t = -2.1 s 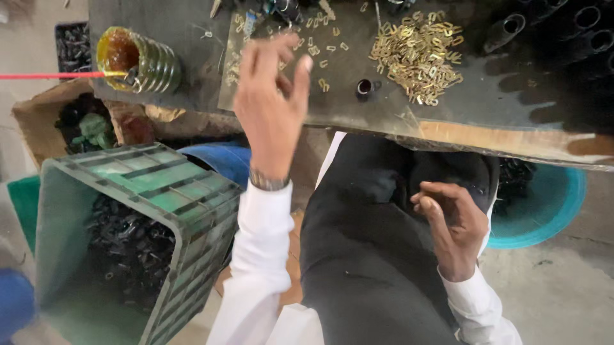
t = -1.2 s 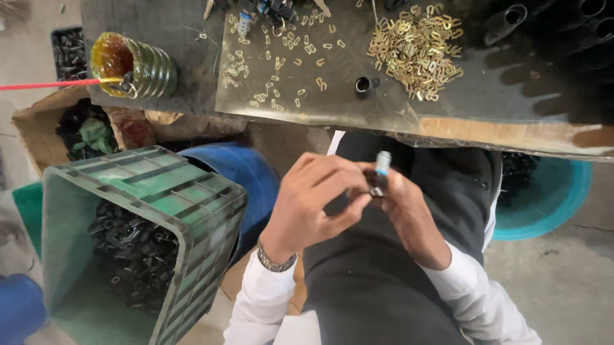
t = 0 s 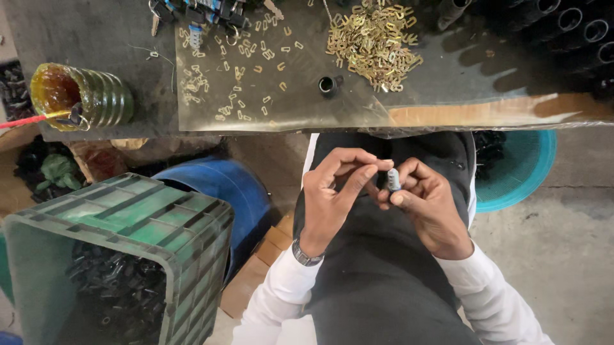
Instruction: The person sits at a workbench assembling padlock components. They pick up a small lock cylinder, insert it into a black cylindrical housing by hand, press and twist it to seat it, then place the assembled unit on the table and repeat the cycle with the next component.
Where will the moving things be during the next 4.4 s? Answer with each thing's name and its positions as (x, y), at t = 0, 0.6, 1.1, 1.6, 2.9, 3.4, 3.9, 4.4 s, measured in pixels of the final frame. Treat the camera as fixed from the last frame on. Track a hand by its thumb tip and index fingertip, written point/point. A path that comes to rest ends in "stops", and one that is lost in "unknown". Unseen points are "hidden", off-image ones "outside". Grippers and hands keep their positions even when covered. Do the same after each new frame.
grey and blue lock cylinder with key: (393, 180) (397, 169) (397, 171) (396, 186) (392, 183) (405, 197) hidden hidden
black cylindrical lock housing: (328, 86) (328, 86) (328, 86) (328, 86) (418, 184) (421, 197) hidden hidden
left hand: (371, 168)/(373, 161) (379, 170)/(378, 160) (387, 170)/(384, 162) (393, 188)/(397, 174) (371, 189)/(365, 184) (406, 219)/(413, 209) (307, 60)/(309, 47) outside/(310, 12)
right hand: (395, 191)/(397, 179) (407, 174)/(393, 171) (407, 180)/(399, 174) (400, 194)/(399, 192) (438, 173)/(431, 169) (419, 171)/(421, 191) (534, 167)/(530, 164) (433, 173)/(424, 168)

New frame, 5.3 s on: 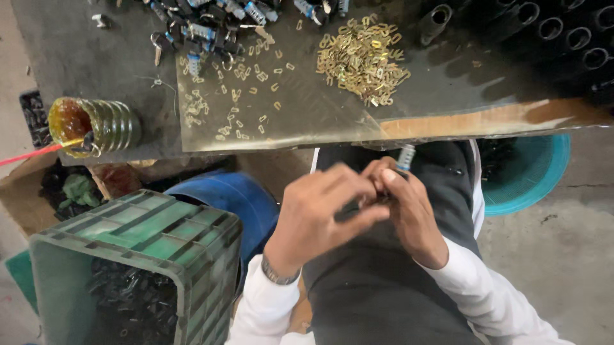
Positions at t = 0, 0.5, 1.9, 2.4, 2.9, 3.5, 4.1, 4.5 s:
grey and blue lock cylinder with key: (404, 161) (442, 182) (398, 172) (398, 173) (392, 176) (398, 177) (390, 167) (391, 163)
left hand: (379, 201)/(371, 187) (323, 121)/(331, 98) (327, 147)/(317, 124) (360, 177)/(355, 169) (376, 179)/(374, 169) (385, 183)/(381, 175) (381, 176)/(375, 168) (381, 171)/(374, 165)
right hand: (389, 171)/(377, 189) (410, 184)/(402, 177) (403, 180)/(388, 171) (410, 179)/(402, 178) (405, 181)/(403, 185) (403, 186)/(409, 184) (396, 178)/(397, 174) (398, 172)/(403, 166)

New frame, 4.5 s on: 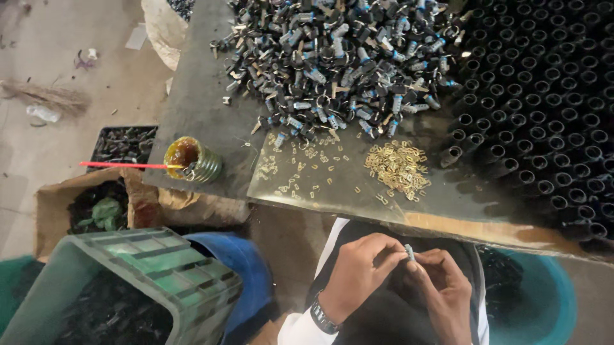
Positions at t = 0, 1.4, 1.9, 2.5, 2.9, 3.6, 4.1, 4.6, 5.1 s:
grey and blue lock cylinder with key: (410, 254) (405, 238) (405, 240) (364, 235) (369, 242) (376, 239) (392, 261) (408, 269) (410, 283)
black cylindrical lock housing: (451, 155) (451, 155) (451, 155) (451, 155) (451, 155) (437, 181) (434, 277) (426, 274) (426, 287)
left hand: (404, 255)/(398, 248) (393, 244)/(390, 233) (395, 241)/(398, 234) (367, 241)/(369, 235) (374, 247)/(381, 235) (371, 247)/(375, 237) (380, 262)/(377, 258) (395, 269)/(397, 265) (398, 289)/(406, 277)
right hand: (413, 267)/(418, 263) (412, 233)/(411, 232) (408, 237)/(409, 235) (420, 239)/(426, 234) (438, 167)/(464, 166) (431, 195)/(448, 186) (466, 274)/(436, 267) (442, 263)/(436, 268) (429, 269)/(434, 282)

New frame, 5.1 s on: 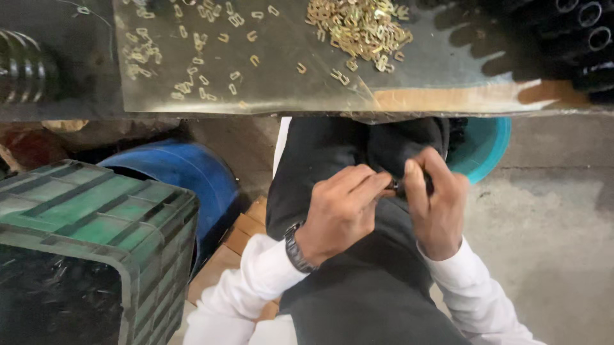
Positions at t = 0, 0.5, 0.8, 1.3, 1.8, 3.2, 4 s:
black cylindrical lock housing: (411, 186) (511, 162) hidden hidden hidden hidden hidden
left hand: (377, 194)/(387, 180) (374, 157)/(370, 144) (274, 150)/(278, 147) (252, 182)/(259, 183) (275, 127)/(276, 132) (287, 11)/outside outside
right hand: (413, 162)/(417, 175) (539, 144)/(525, 138) (441, 213)/(442, 192) (451, 209)/(440, 205) outside outside (380, 39)/(381, 33)

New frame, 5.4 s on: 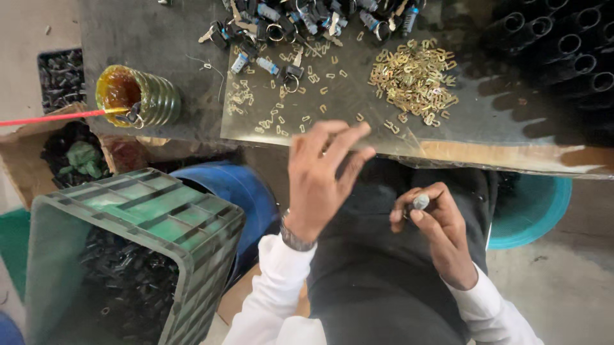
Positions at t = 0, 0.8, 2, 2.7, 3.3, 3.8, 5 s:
grey and blue lock cylinder with key: (419, 203) (418, 196) (424, 234) (388, 219) (397, 197) (440, 235) hidden
black cylindrical lock housing: hidden hidden hidden hidden (501, 229) (471, 242) hidden
left hand: (374, 153)/(365, 126) (382, 195)/(388, 185) (419, 237)/(421, 227) (389, 223)/(390, 217) (380, 206)/(404, 185) (418, 239)/(414, 233) (331, 42)/(327, 39)
right hand: (418, 214)/(415, 207) (430, 203)/(422, 199) (414, 243)/(432, 236) (510, 73)/(554, 54) (515, 251)/(498, 211) (490, 238)/(483, 228) (508, 237)/(493, 226)

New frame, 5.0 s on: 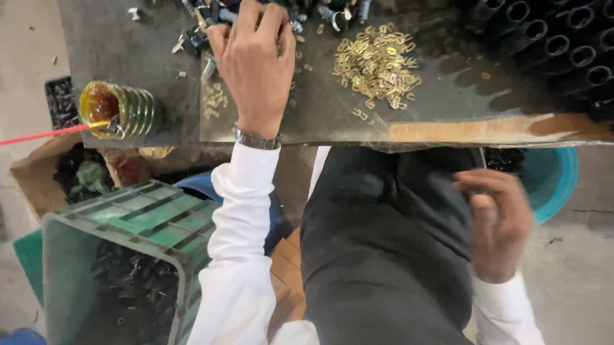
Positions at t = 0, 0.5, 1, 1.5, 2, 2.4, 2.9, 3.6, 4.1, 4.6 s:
grey and blue lock cylinder with key: hidden (297, 23) (393, 172) (403, 180) (408, 176) (405, 179) (404, 181) (404, 201) (374, 187) (370, 172)
left hand: (290, 22)/(284, 18) (292, 60)/(289, 58) (363, 147)/(359, 124) (355, 172)/(355, 165) (383, 178)/(383, 163) (384, 179)/(385, 170) (390, 180)/(387, 170) (400, 202)/(403, 186) (377, 191)/(378, 181) (379, 179)/(384, 160)
right hand: (480, 191)/(469, 185) (403, 175)/(369, 170) (398, 191)/(380, 187) (409, 187)/(394, 182) (425, 177)/(397, 190) (422, 181)/(396, 190) (416, 186)/(399, 191) (421, 212)/(419, 202) (540, 88)/(578, 76) (573, 120)/(602, 96)

